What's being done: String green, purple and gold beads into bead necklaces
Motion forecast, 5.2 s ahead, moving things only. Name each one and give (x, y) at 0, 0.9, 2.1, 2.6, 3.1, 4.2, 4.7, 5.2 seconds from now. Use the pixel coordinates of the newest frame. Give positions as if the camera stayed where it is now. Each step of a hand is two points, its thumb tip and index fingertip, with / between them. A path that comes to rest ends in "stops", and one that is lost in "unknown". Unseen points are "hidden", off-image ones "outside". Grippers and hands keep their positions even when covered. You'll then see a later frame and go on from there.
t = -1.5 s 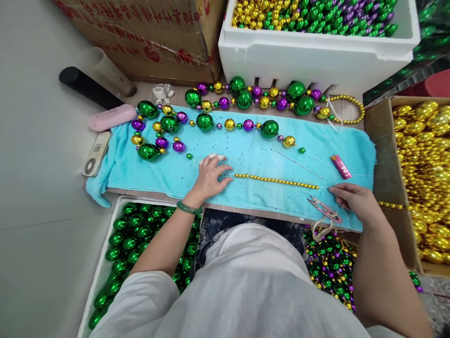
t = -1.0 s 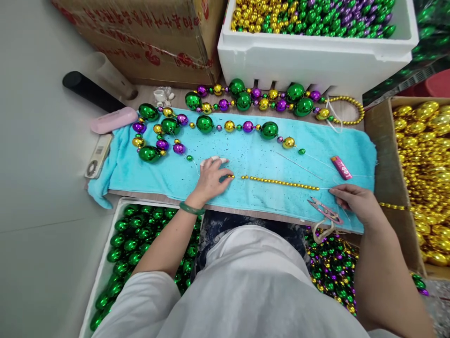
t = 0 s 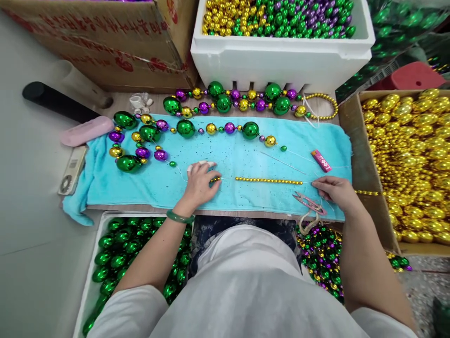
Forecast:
short strand of small gold beads: (262, 180) (253, 179) (258, 180) (238, 178) (241, 177) (247, 176) stops
long strand of small gold beads: (367, 192) (367, 193) (371, 193) (371, 192) (373, 192) stops
left hand: (220, 181)/(221, 177) (246, 182)/(247, 179) (259, 181)/(258, 179) (268, 183)/(268, 179) (271, 184)/(271, 179) (280, 184)/(279, 179) (283, 182)/(282, 179) (287, 183)/(291, 183)

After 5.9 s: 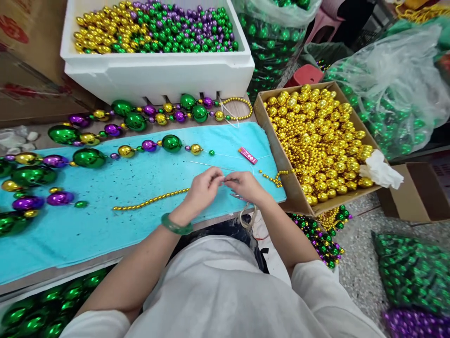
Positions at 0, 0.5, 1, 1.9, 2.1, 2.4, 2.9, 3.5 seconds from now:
short strand of small gold beads: (169, 194) (145, 204) (160, 197) (155, 199) stops
pink thread snips with loop: (241, 197) (241, 197) (243, 197) (272, 199) (291, 188) (232, 197) (230, 189) (224, 192)
left hand: (219, 177)/(220, 180) (181, 184)/(185, 184) (223, 180)/(223, 180) (210, 173)/(210, 175) (208, 172)/(207, 175) (212, 177)/(213, 180) (212, 180)/(214, 183) (213, 184)/(216, 186)
right hand: (227, 182)/(222, 180) (258, 170)/(255, 167) (245, 200)/(246, 195) (267, 201)/(270, 201) (285, 191)/(288, 188) (232, 189)/(224, 197) (228, 182)/(221, 187) (221, 184)/(218, 190)

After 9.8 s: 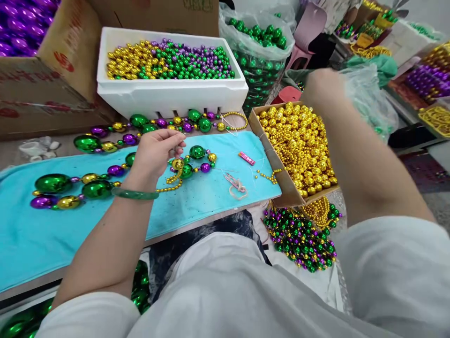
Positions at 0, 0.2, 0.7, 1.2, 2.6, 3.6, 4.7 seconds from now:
large green, purple and gold bead necklace: (123, 174) (129, 170) (134, 173) (132, 166) (132, 167) (110, 172) (95, 179)
short strand of small gold beads: (176, 185) (178, 184) (176, 185) (181, 182) (179, 184) (172, 182) (156, 188)
pink thread snips with loop: (236, 184) (235, 184) (242, 178) (212, 165) (238, 152) (247, 169) (247, 169)
left hand: (185, 138)/(184, 140) (190, 141)/(188, 143) (178, 134)/(174, 137) (195, 145)/(188, 151) (191, 150)/(190, 154) (171, 137)/(170, 138) (161, 161)/(164, 164)
right hand: (283, 97)/(290, 115) (238, 173)/(242, 171) (241, 180)/(242, 180) (208, 151)/(201, 164) (227, 149)/(227, 154) (197, 149)/(192, 145) (147, 158)/(156, 159)

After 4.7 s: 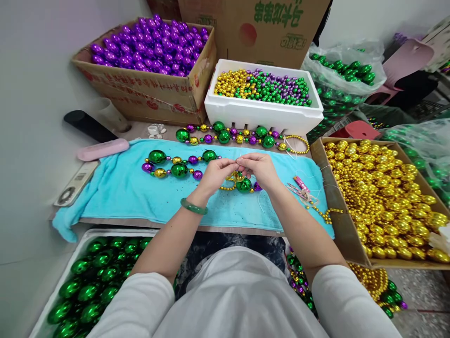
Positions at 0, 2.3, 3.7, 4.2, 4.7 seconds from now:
large green, purple and gold bead necklace: (197, 165) (216, 152) (211, 156) stops
short strand of small gold beads: (230, 187) (165, 165) (203, 188) (200, 190) (172, 195)
left hand: (241, 166)/(239, 168) (180, 127)/(182, 129) (218, 171)/(216, 175) (213, 174)/(216, 169) (216, 174)/(220, 176)
right hand: (235, 161)/(237, 163) (295, 146)/(298, 153) (219, 175)/(216, 164) (218, 175)/(218, 178) (214, 175)/(222, 177)

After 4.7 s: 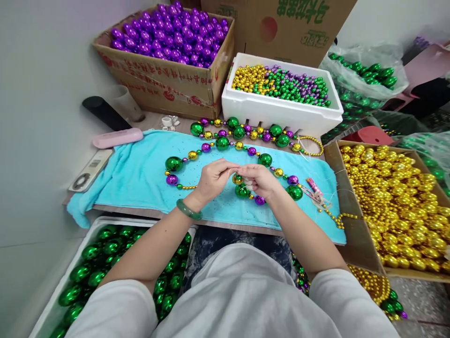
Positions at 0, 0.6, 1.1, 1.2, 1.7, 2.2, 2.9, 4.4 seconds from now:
short strand of small gold beads: (191, 188) (217, 186) (192, 187) (192, 188) (220, 185) (223, 185) (217, 187) (223, 193)
left hand: (236, 169)/(239, 172) (238, 170)/(237, 163) (238, 170)/(243, 173) (238, 170)/(242, 173) (235, 169)/(235, 174) (242, 168)/(233, 171) (236, 166)/(234, 169) (226, 168)/(224, 173)
right hand: (235, 170)/(240, 173) (236, 175)/(240, 178) (238, 172)/(241, 172) (237, 171)/(242, 173) (240, 170)/(237, 171) (241, 174)/(237, 174) (232, 179)/(230, 181) (258, 158)/(261, 165)

